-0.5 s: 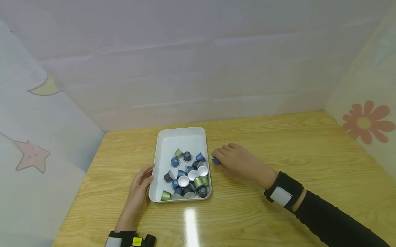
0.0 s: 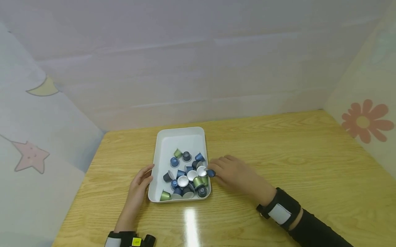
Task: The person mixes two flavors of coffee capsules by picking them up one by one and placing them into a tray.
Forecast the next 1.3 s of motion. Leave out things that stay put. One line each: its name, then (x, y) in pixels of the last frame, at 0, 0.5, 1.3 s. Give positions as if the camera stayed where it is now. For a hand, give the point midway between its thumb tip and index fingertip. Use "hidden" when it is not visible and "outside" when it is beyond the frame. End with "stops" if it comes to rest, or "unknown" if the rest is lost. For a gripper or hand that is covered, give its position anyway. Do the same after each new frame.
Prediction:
blue coffee capsule: (211, 173) (200, 181) (186, 185)
right hand: (215, 172) (204, 182) (192, 180)

